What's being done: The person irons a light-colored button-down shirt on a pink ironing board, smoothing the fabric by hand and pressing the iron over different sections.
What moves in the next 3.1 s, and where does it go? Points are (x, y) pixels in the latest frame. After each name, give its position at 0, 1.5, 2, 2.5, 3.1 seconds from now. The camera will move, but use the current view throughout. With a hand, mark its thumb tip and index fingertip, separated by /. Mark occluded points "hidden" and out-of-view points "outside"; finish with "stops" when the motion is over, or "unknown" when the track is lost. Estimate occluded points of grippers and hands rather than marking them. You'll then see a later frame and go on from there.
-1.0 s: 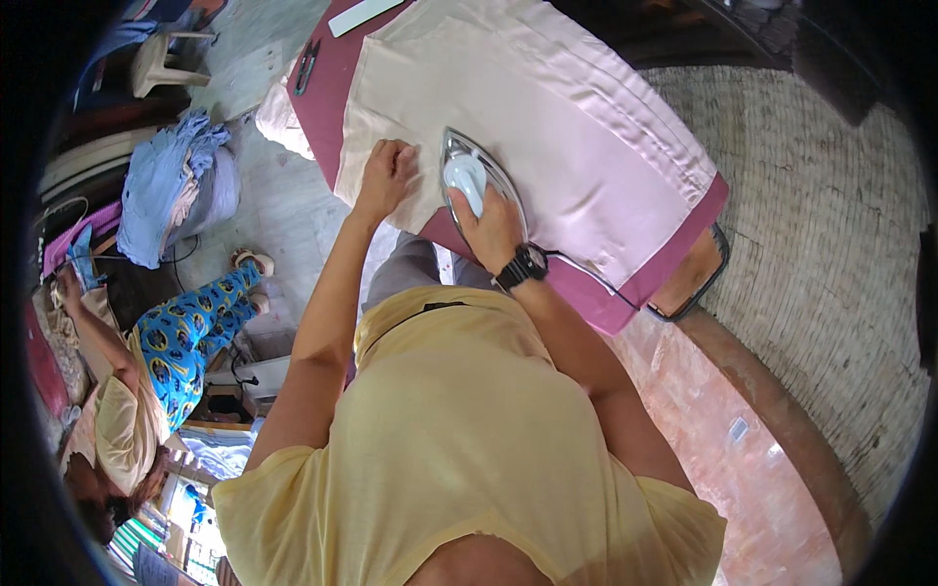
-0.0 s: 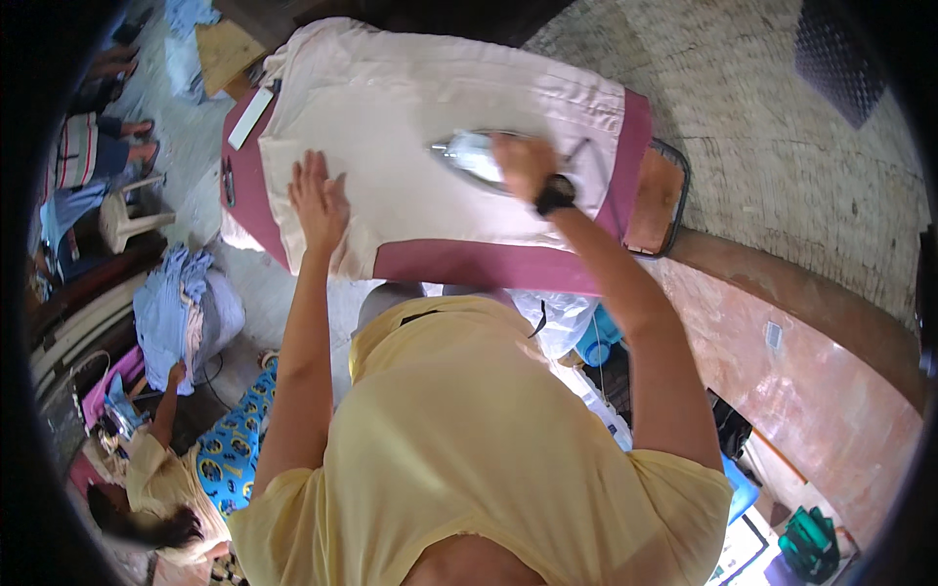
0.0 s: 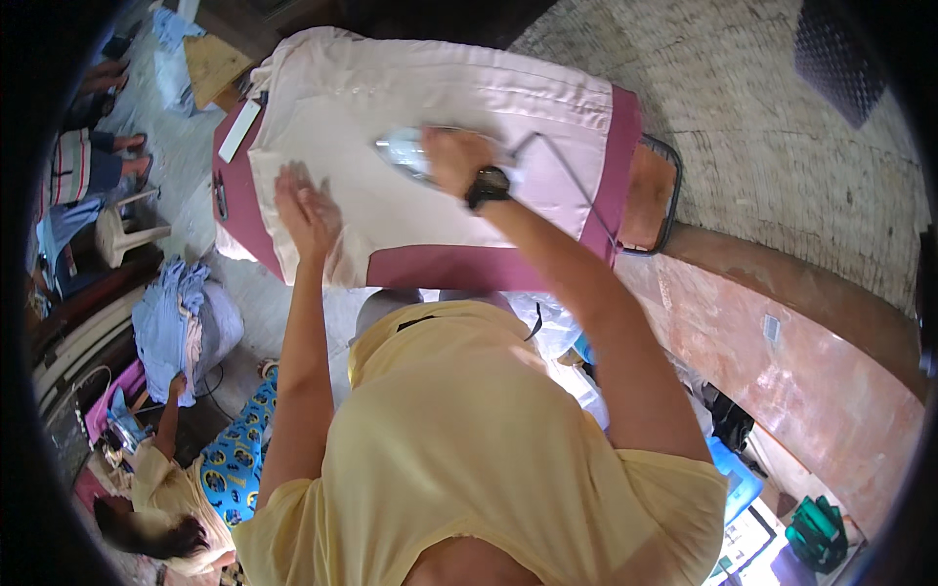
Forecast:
white and silver clothes iron: (432, 158) (587, 266) (580, 250) (588, 232) (661, 209)
left hand: (314, 187)/(294, 166) (481, 213)/(491, 187) (479, 215)/(488, 186) (479, 214)/(487, 187) (279, 224)/(256, 221)
right hand: (439, 136)/(453, 154) (600, 258)/(601, 258) (581, 240)/(597, 253) (595, 214)/(606, 229) (672, 175)/(677, 191)

